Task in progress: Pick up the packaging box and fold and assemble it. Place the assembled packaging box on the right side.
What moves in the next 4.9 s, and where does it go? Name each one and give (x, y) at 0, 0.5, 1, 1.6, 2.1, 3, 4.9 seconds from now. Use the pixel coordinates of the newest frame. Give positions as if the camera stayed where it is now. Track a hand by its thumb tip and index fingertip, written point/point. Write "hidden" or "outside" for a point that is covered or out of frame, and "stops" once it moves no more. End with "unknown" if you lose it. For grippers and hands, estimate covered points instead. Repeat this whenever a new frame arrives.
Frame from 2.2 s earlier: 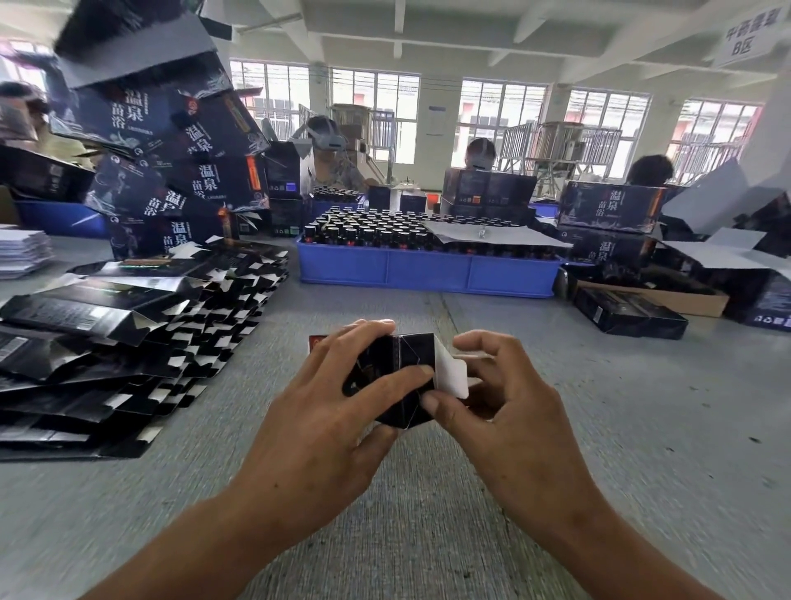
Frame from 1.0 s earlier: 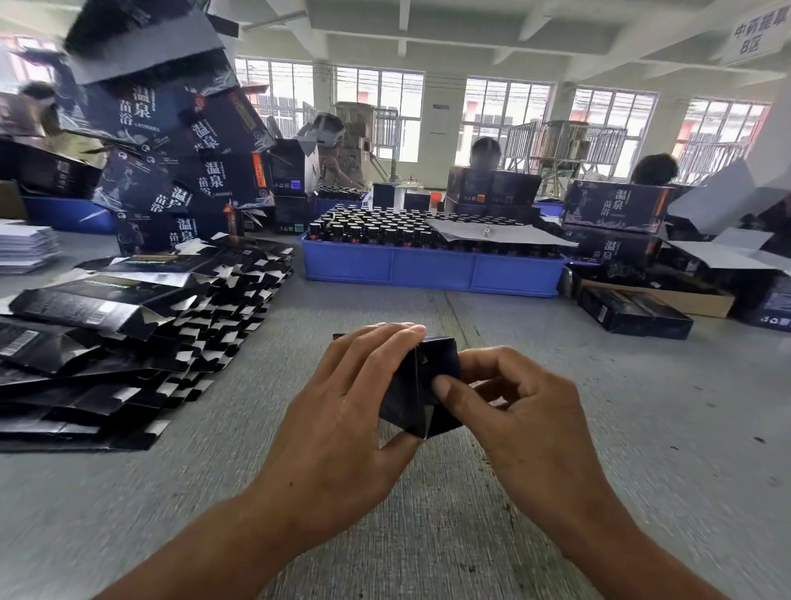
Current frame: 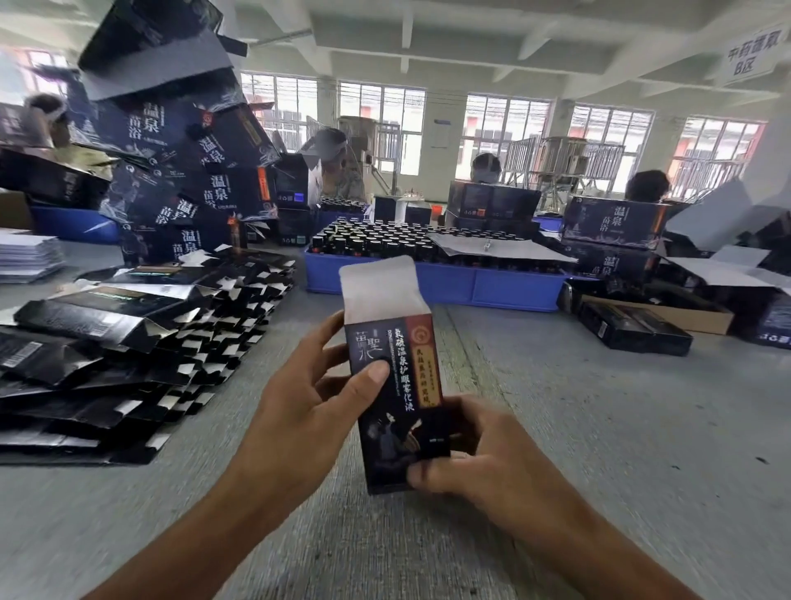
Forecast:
black printed packaging box: (399, 402) (416, 426) (424, 433) (422, 429) (426, 432) (457, 414) hidden
left hand: (381, 372)/(362, 305) (413, 406)/(399, 336) (386, 370)/(407, 350) (394, 373)/(408, 346) (394, 375)/(411, 335) (417, 425)/(386, 317) unknown
right hand: (403, 473)/(410, 411) (449, 393)/(467, 324) (465, 381)/(442, 353) (473, 376)/(462, 347) (476, 377)/(456, 358) (441, 394)/(462, 327) unknown

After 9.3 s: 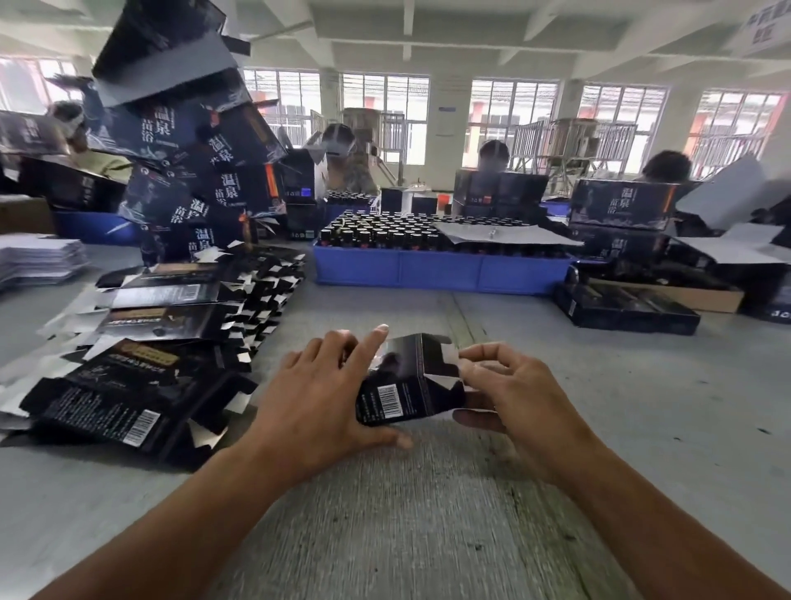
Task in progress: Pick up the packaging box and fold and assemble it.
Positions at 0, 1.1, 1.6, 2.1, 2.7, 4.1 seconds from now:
black printed packaging box: (386, 381) (403, 356) (399, 356) (393, 357) (388, 357) (402, 364)
left hand: (414, 446)/(379, 316) (432, 398)/(428, 311) (421, 397)/(424, 332) (404, 402)/(416, 344) (390, 401)/(412, 339) (412, 407)/(394, 308)
right hand: (459, 363)/(456, 359) (455, 359)/(452, 302) (462, 349)/(456, 297) (456, 355)/(437, 328) (412, 409)/(417, 320) (427, 366)/(430, 346)

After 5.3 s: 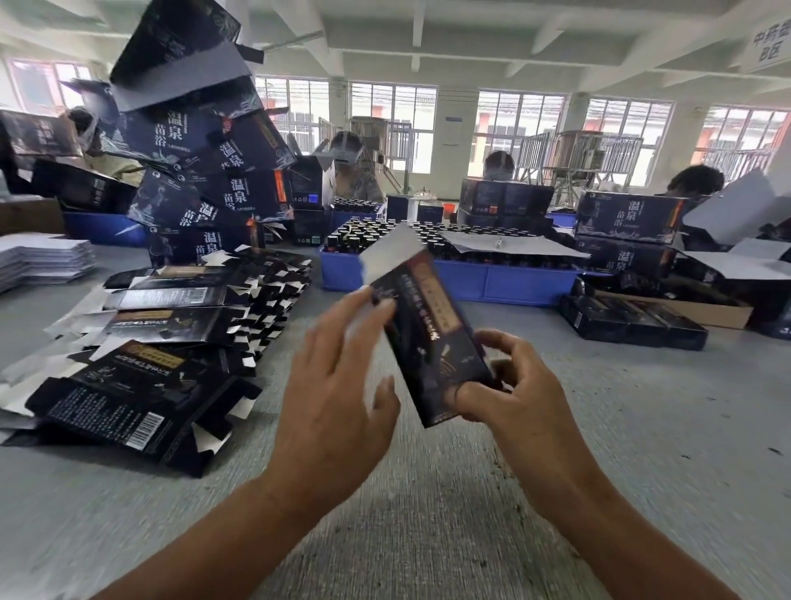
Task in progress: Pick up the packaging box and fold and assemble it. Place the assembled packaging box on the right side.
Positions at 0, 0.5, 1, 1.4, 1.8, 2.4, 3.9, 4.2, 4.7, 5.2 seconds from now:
black printed packaging box: (433, 340) (403, 404) (411, 415) (414, 418) (414, 413) (416, 414) (466, 362) (535, 349) (558, 315) (554, 315)
left hand: (393, 379)/(387, 301) (396, 373)/(368, 303) (391, 354)/(404, 336) (384, 351)/(403, 340) (386, 350)/(403, 332) (389, 347)/(382, 305) (414, 407)/(401, 349) (429, 425)/(429, 370) unknown
right hand: (448, 397)/(465, 332) (441, 375)/(455, 326) (457, 362)/(440, 331) (456, 362)/(470, 294) (451, 365)/(462, 352) (461, 350)/(464, 344) (449, 393)/(473, 362) (532, 352)/(550, 348) (544, 325)/(559, 311) (495, 344)/(503, 327)

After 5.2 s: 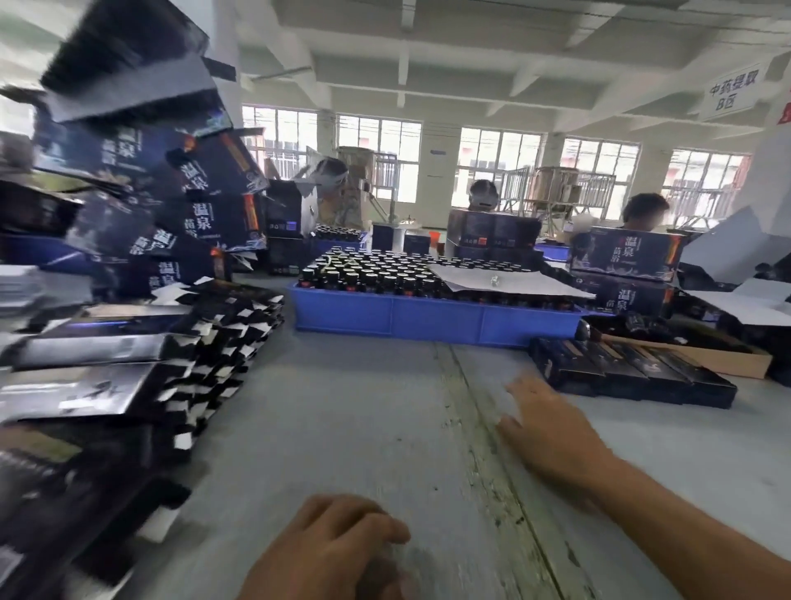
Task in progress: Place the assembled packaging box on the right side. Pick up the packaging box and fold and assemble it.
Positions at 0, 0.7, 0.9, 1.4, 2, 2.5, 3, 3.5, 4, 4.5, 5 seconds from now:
black printed packaging box: (56, 501) (56, 501) (28, 489) (114, 485) (280, 558) (329, 537) (320, 492) (332, 492) (353, 473) (354, 465) (360, 465)
left hand: (405, 587)/(420, 545) (267, 465)/(277, 424) (169, 430)/(163, 417) (275, 467)/(249, 465) (372, 472)/(368, 439) outside/(391, 440) outside/(356, 435) outside/(404, 434) (405, 593)/(416, 460) (370, 568)/(396, 460) (367, 569)/(391, 473)
right hand: (499, 409)/(507, 384) (416, 518)/(406, 470) (414, 520)/(404, 471) (404, 547)/(398, 492) (404, 533)/(396, 511) (446, 495)/(438, 471) (422, 520)/(430, 510) (417, 533)/(412, 456) (437, 501)/(423, 412) (443, 495)/(459, 403) (446, 497)/(418, 445)

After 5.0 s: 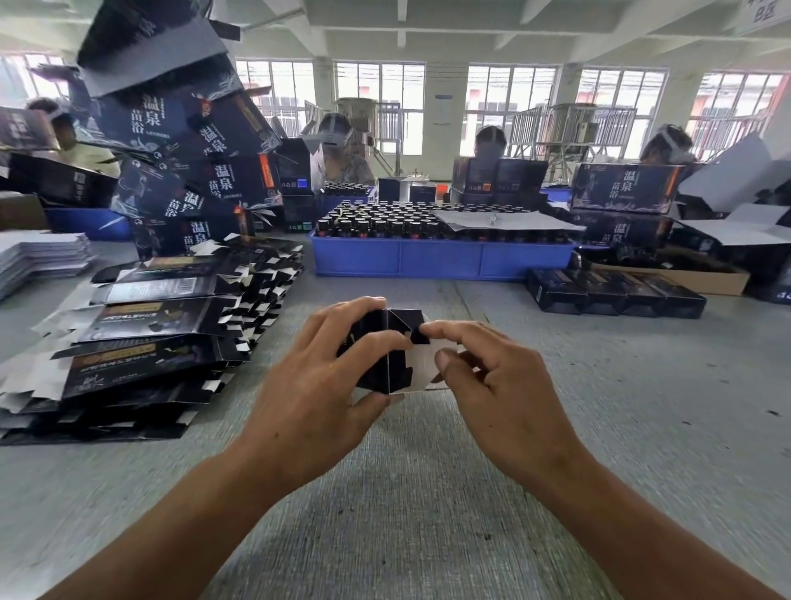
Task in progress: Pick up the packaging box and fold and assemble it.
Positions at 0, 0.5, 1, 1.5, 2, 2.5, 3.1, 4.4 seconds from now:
black printed packaging box: (381, 351) (378, 352) (381, 348) (395, 356) (397, 355) (407, 336) (409, 379) (410, 385)
left hand: (390, 401)/(402, 338) (390, 398)/(404, 336) (401, 394)/(401, 320) (419, 401)/(397, 302) (426, 403)/(398, 303) (406, 389)/(402, 294) (389, 356)/(367, 282) (376, 324)/(386, 301)
right hand: (441, 352)/(420, 321) (414, 370)/(415, 320) (419, 372)/(415, 332) (420, 354)/(421, 336) (424, 351)/(424, 337) (436, 357)/(459, 299) (440, 339)/(455, 291) (447, 324)/(436, 295)

